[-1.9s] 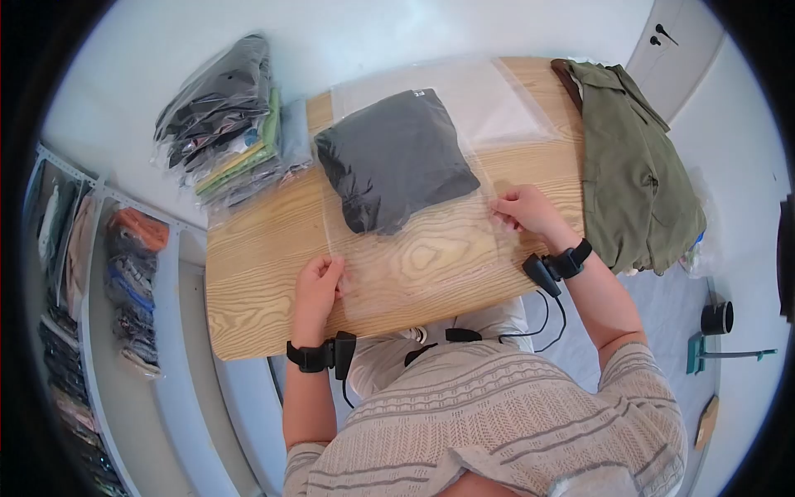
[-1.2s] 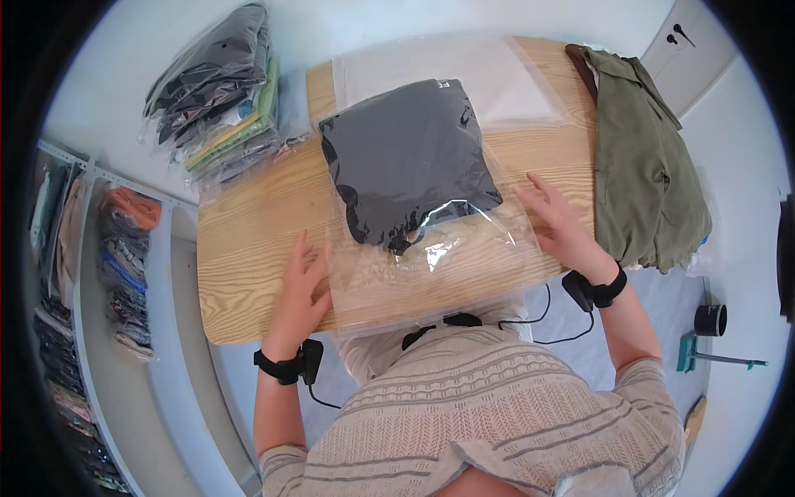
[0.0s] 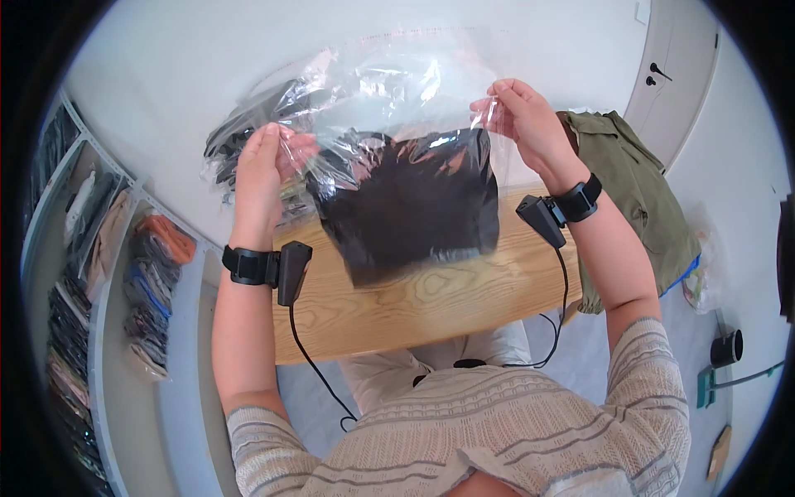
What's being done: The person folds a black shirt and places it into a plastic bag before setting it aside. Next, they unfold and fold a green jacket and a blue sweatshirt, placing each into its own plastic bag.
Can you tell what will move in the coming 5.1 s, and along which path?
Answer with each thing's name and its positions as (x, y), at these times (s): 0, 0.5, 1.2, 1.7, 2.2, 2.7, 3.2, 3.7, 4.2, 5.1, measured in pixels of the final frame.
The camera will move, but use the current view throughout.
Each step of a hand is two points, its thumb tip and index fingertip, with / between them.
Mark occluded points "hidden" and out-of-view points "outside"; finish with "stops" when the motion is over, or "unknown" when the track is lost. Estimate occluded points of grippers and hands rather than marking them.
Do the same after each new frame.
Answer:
black shirt in clear plastic bag: (404, 193) (418, 251) (424, 258) (425, 260) (424, 260) (416, 251) (419, 250) stops
left hand: (273, 126)/(291, 136) (343, 307)/(350, 313) (349, 306)/(364, 317) (353, 305)/(360, 315) (352, 303)/(361, 318) (370, 303)/(366, 277) (412, 293)/(412, 261) (410, 290)/(412, 261) unknown
right hand: (499, 83)/(486, 93) (520, 261)/(512, 273) (513, 281)/(507, 297) (509, 268)/(507, 287) (527, 252)/(524, 253) (426, 302)/(414, 280) (441, 287)/(429, 262) (441, 284)/(429, 261) (443, 267)/(431, 247) (450, 247)/(438, 223)

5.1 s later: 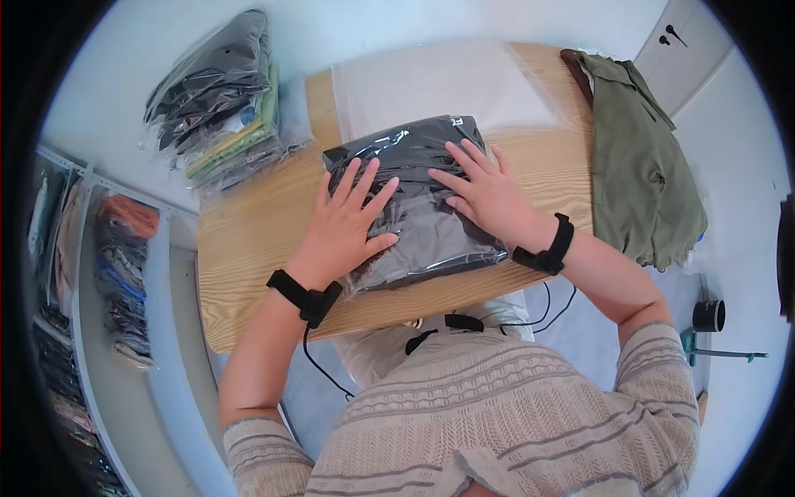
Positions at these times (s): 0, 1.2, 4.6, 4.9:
right hand: (449, 201)/(435, 172) (464, 232)/(447, 190) unknown

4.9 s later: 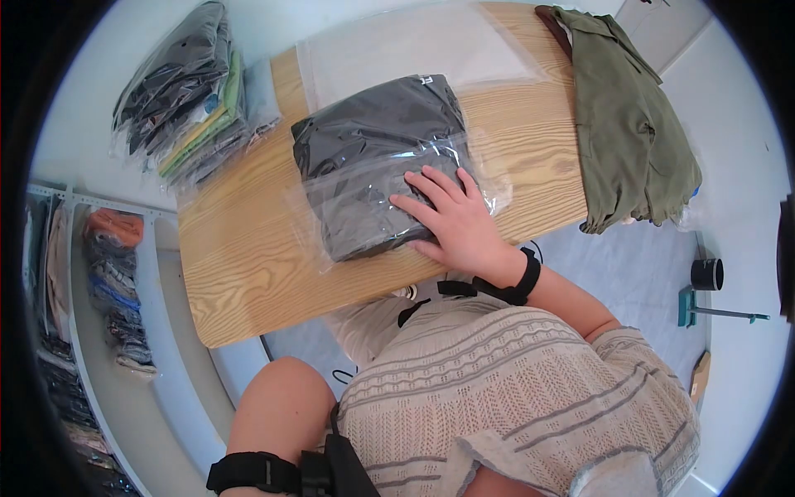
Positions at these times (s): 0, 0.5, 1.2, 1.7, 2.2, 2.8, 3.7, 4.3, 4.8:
black shirt in clear plastic bag: hidden hidden (390, 160) (390, 156) (384, 166) (385, 168) (389, 151) (347, 148) (329, 130)

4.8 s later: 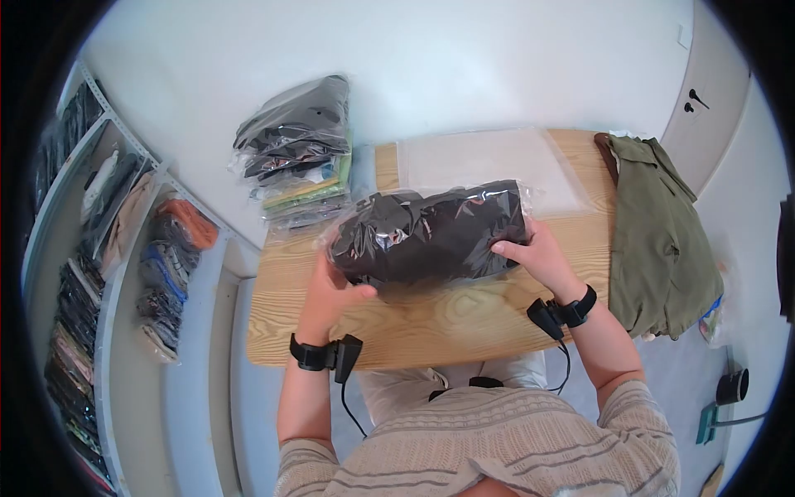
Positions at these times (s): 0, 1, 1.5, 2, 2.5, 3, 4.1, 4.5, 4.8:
black shirt in clear plastic bag: (429, 234) (440, 291) (439, 294) (438, 295) (436, 305) (377, 199) (286, 108) stops
left hand: (373, 286)/(339, 222) (376, 258)/(378, 262) (377, 279)/(380, 278) (391, 291)/(391, 274) (385, 286)/(398, 286) (290, 197)/(313, 189) (226, 110)/(247, 111) (306, 131)/(295, 115) (369, 187)/(367, 172)
right hand: (493, 248)/(492, 229) (491, 241)/(489, 255) (496, 271)/(494, 259) (498, 274)/(495, 265) (500, 273)/(496, 265) (554, 274)/(544, 267) (573, 274)/(562, 261) (571, 276)/(561, 260) (569, 279)/(560, 268)

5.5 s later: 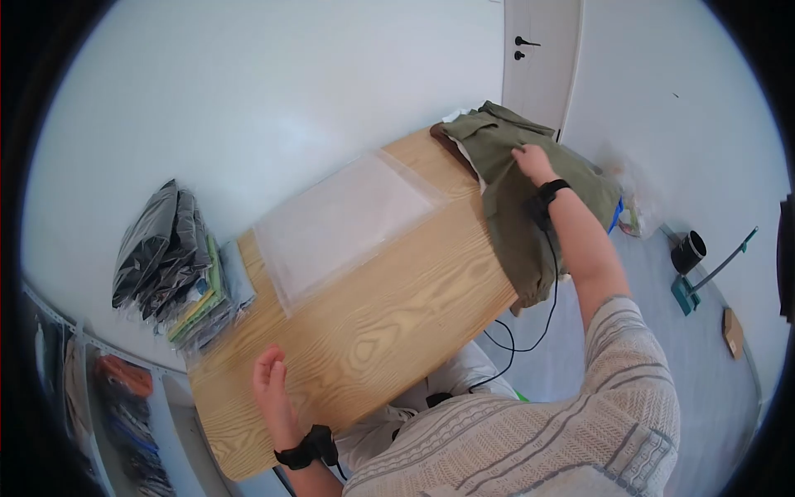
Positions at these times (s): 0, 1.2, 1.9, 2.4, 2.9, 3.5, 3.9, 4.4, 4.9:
olive green jacket: (528, 193) (385, 318) (405, 343) (424, 356) (412, 299) (288, 301) (364, 262) (380, 272) (370, 280)
left hand: (278, 364)/(276, 353) (321, 395)/(294, 353) (372, 415)/(369, 384) (390, 425)/(388, 398) (383, 418)/(372, 383) (172, 323)/(160, 298) (250, 225)/(241, 209) (366, 400)/(356, 364) (288, 393)/(287, 376)
right hand: (513, 148)/(522, 151) (355, 374)/(331, 347) (347, 308)/(324, 288) (382, 343)/(361, 332) (439, 161)/(432, 143) (487, 57)/(483, 55) (450, 148)/(457, 143) (503, 293)/(492, 263) (516, 271)/(517, 258)

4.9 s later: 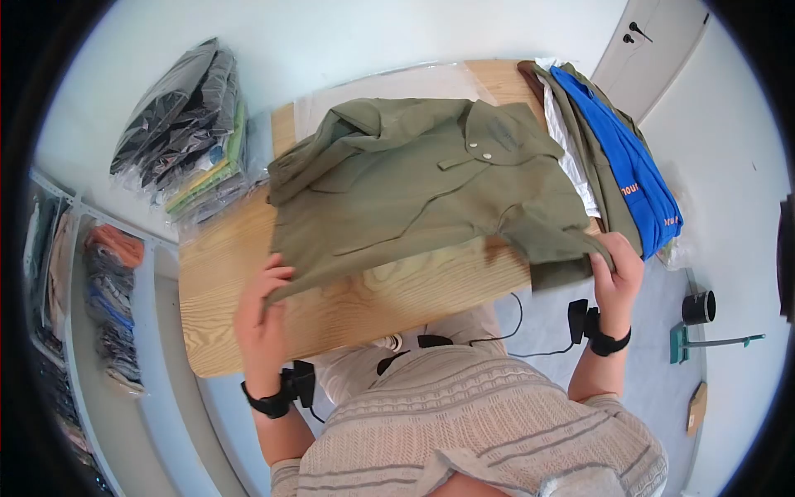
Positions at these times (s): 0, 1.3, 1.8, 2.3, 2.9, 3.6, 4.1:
olive green jacket: (422, 193) (385, 224) (401, 212) (401, 221) (399, 220) (399, 220) (406, 246)
left hand: (282, 304)/(288, 283) (290, 194)/(285, 168) (286, 192)/(279, 162) (305, 300)/(304, 271) (296, 156)/(298, 140) (279, 184)/(275, 169) (302, 277)/(308, 238)
right hand: (586, 250)/(592, 236) (423, 48)/(426, 44) (503, 111)/(507, 98) (534, 148)/(536, 137) (415, 84)/(427, 73) (480, 70)/(471, 65) (504, 194)/(501, 193)

